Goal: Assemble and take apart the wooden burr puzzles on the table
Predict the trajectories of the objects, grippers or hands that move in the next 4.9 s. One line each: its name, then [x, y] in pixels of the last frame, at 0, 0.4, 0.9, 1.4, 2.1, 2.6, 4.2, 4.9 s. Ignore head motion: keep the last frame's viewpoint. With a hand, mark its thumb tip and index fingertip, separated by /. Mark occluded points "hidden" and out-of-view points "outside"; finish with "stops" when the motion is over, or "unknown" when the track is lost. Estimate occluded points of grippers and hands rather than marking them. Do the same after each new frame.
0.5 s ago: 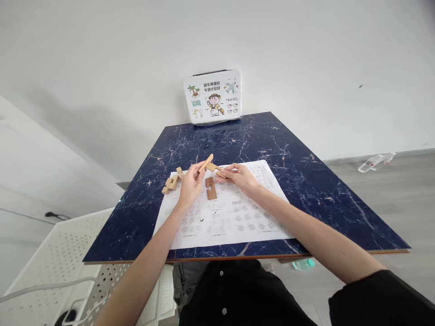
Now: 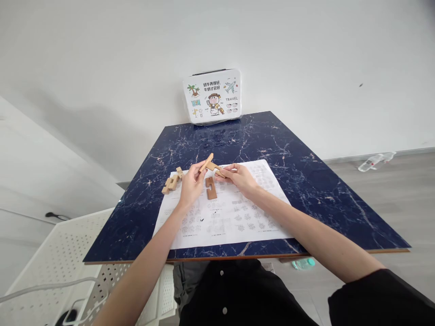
light wooden notched puzzle piece: [206, 162] [207, 162] [208, 162] [207, 164] [210, 168] [210, 168] [196, 168] [196, 168]
wooden slotted puzzle piece: [215, 168] [215, 169] [216, 169] [214, 169] [211, 172] [211, 172] [204, 174] [204, 174]
left hand: [207, 170]/[207, 163] [207, 170]/[207, 163] [208, 169]/[207, 164] [212, 171]/[208, 161] [211, 171]/[212, 161] [210, 172]/[212, 162] [191, 158]/[200, 174] [192, 158]/[198, 174]
right hand: [219, 170]/[226, 170] [218, 170]/[226, 170] [217, 170]/[225, 170] [215, 171]/[224, 171] [212, 173]/[220, 173] [212, 172]/[219, 173] [211, 175]/[214, 177] [210, 202]/[207, 175]

